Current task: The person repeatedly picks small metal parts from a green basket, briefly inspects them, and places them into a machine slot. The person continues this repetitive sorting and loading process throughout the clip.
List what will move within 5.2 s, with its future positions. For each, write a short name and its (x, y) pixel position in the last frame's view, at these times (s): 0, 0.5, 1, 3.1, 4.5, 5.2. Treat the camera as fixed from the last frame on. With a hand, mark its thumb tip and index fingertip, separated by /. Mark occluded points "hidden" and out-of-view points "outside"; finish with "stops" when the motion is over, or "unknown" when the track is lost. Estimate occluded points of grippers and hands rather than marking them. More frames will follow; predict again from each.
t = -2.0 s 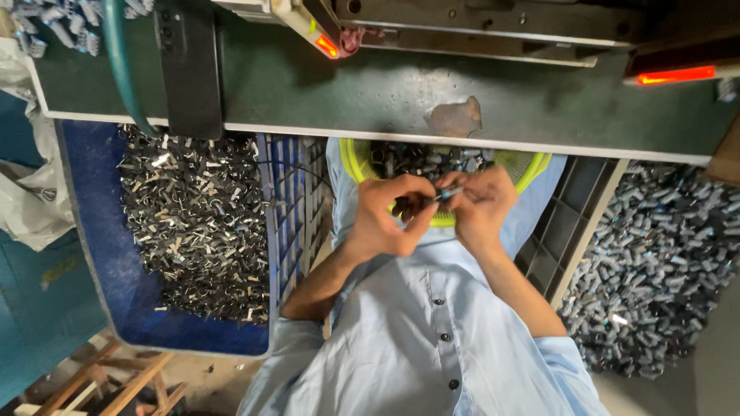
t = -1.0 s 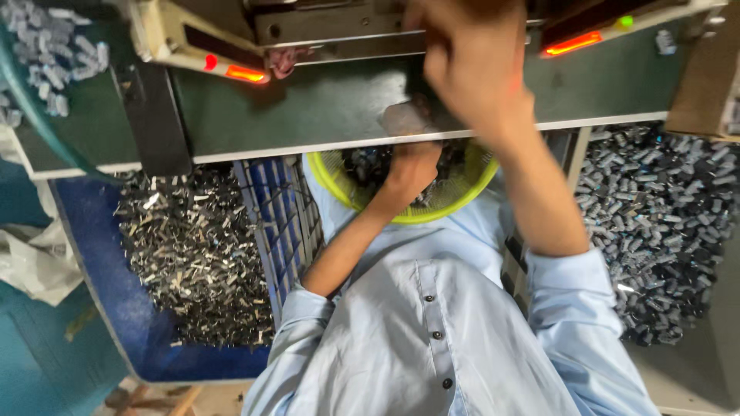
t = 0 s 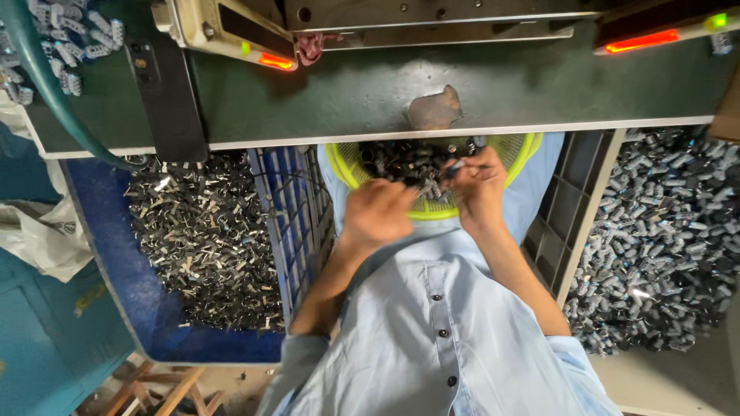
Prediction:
small grey cylindrical part with blue end: hidden hidden hidden hidden (448, 180) (514, 164)
left hand: (400, 204)/(406, 198) (429, 195)/(437, 189) (451, 169)/(448, 165) (448, 175)/(438, 173) (431, 185)/(428, 177) (436, 183)/(434, 172)

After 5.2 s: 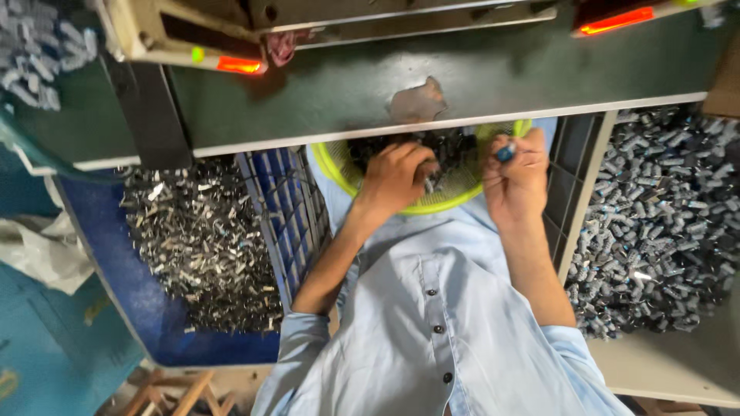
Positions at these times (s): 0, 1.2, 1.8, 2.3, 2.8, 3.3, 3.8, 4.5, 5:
small grey cylindrical part with blue end: hidden (403, 161) (443, 177) (432, 156) (469, 138) (491, 133) (463, 152) (425, 176) (423, 186)
small black piece with metal strip: hidden hidden hidden hidden hidden (319, 97) (375, 183) (383, 197) hidden
left hand: (427, 175)/(425, 164) (406, 177)/(402, 152) (425, 184)/(421, 172) (412, 185)/(414, 173) (382, 203)/(411, 171) (355, 87)/(322, 113) (405, 189)/(401, 190) (409, 190)/(403, 188) (418, 196)/(402, 192)
right hand: (501, 154)/(521, 148) (465, 56)/(450, 38) (446, 173)/(463, 165) (438, 164)/(454, 152) (475, 139)/(493, 142) (485, 147)/(499, 121) (410, 196)/(415, 178) (424, 176)/(449, 169) (428, 185)/(444, 180)

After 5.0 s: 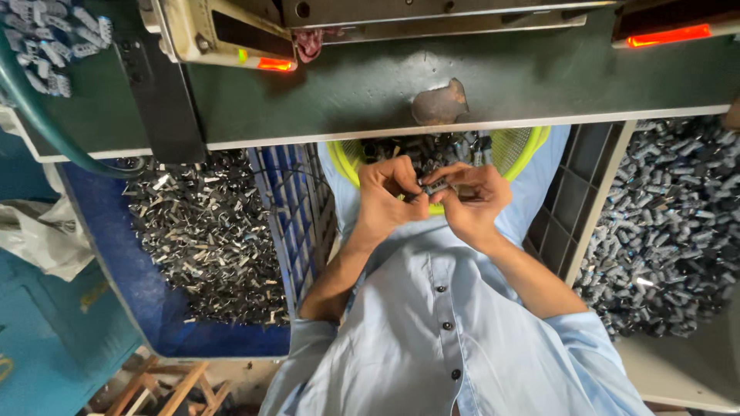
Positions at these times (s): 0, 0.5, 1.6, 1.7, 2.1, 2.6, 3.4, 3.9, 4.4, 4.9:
small grey cylindrical part with blue end: hidden hidden (449, 188) (455, 177) (509, 97) hidden hidden hidden hidden hidden
small grey cylindrical part with blue end: hidden hidden hidden hidden hidden hidden (438, 178) (485, 26) hidden hidden
left hand: (432, 197)/(417, 192) (403, 204)/(397, 196) (431, 194)/(428, 181) (427, 198)/(422, 188) (405, 184)/(412, 178) (373, 186)/(390, 195) (419, 193)/(416, 183) (405, 188)/(401, 180) (440, 142)/(446, 123) (435, 177)/(442, 160)
right hand: (440, 185)/(457, 181) (431, 198)/(445, 180) (455, 182)/(474, 175) (464, 172)/(490, 160) (501, 90)/(538, 88) (502, 18)/(485, 13) (443, 175)/(461, 168) (485, 31)/(512, 26) (489, 18)/outside (441, 177)/(448, 154)

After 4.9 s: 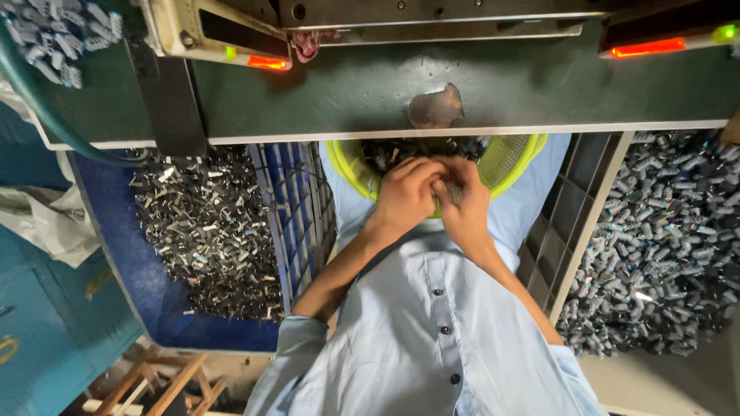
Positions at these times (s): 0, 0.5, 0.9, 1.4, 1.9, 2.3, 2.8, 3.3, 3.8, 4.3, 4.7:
small grey cylindrical part with blue end: hidden hidden hidden hidden hidden hidden (432, 182) (428, 182) (441, 183) (484, 5) hidden
left hand: (435, 181)/(443, 165) (430, 186)/(437, 178) (412, 178)/(422, 169) (422, 199)/(427, 168) (423, 188)/(433, 155) (422, 181)/(424, 167) (419, 192)/(420, 170) (423, 186)/(418, 169) (428, 190)/(424, 184) (391, 178)/(402, 178) (394, 195)/(396, 200)
right hand: (441, 182)/(449, 159) (458, 185)/(462, 169) (435, 192)/(433, 177) (439, 192)/(440, 178) (448, 188)/(451, 156) (438, 190)/(436, 165) (430, 189)/(432, 169) (445, 189)/(433, 172) (446, 184)/(463, 178) (495, 14)/(507, 9) (488, 51)/(468, 44)

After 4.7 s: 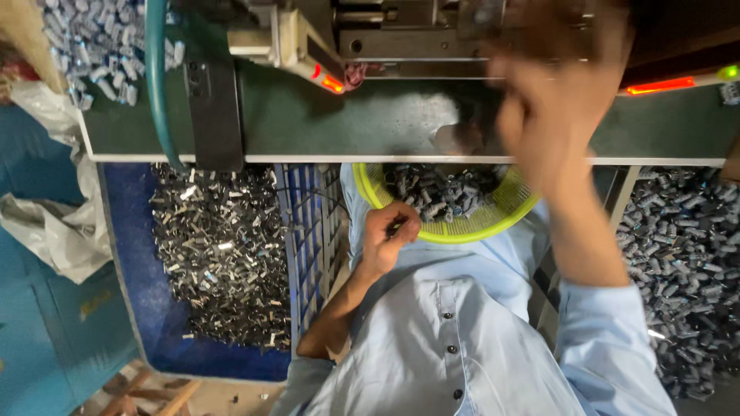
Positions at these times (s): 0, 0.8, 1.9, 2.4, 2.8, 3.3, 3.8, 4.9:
small grey cylindrical part with blue end: hidden hidden hidden (449, 221) (449, 215) (453, 205) (476, 26) hidden
small black piece with metal strip: hidden hidden hidden (444, 238) (428, 221) (430, 253) (409, 232) hidden
left hand: (412, 222)/(413, 226) (428, 223)/(442, 213) (437, 173)/(426, 164) (439, 224)/(441, 210) (443, 225)/(431, 210) (435, 241)/(430, 237) (406, 219)/(408, 218) (426, 216)/(426, 212)
right hand: (512, 93)/(497, 85) (448, 217)/(465, 204) (499, 63)/(497, 62) unknown

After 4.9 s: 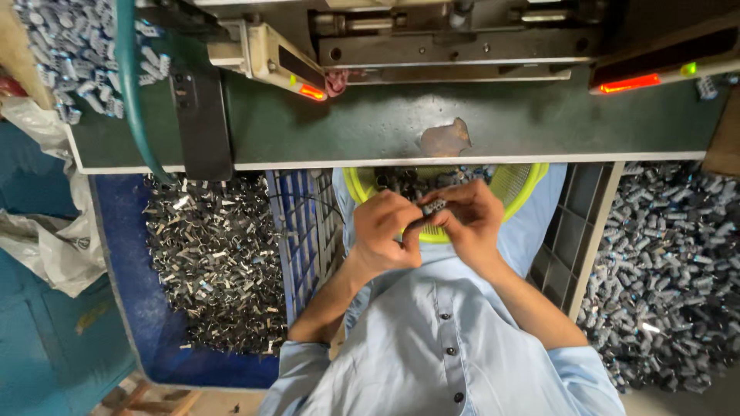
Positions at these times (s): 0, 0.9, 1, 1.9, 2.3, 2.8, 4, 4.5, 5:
small grey cylindrical part with blue end: (434, 207) (458, 28) hidden hidden hidden hidden hidden hidden hidden
left hand: (417, 217)/(416, 214) (397, 130)/(389, 126) (390, 131)/(384, 129) (390, 136)/(385, 134) (409, 208)/(402, 205) (404, 200)/(410, 175) (256, 236)/(316, 247) (411, 228)/(410, 211) (416, 211)/(421, 204)
right hand: (436, 211)/(451, 200) (487, 43)/(472, 29) (483, 56)/(467, 38) (465, 221)/(465, 212) (429, 200)/(426, 176) (415, 200)/(417, 168) (428, 209)/(432, 194) (434, 216)/(432, 197) (444, 234)/(449, 212)

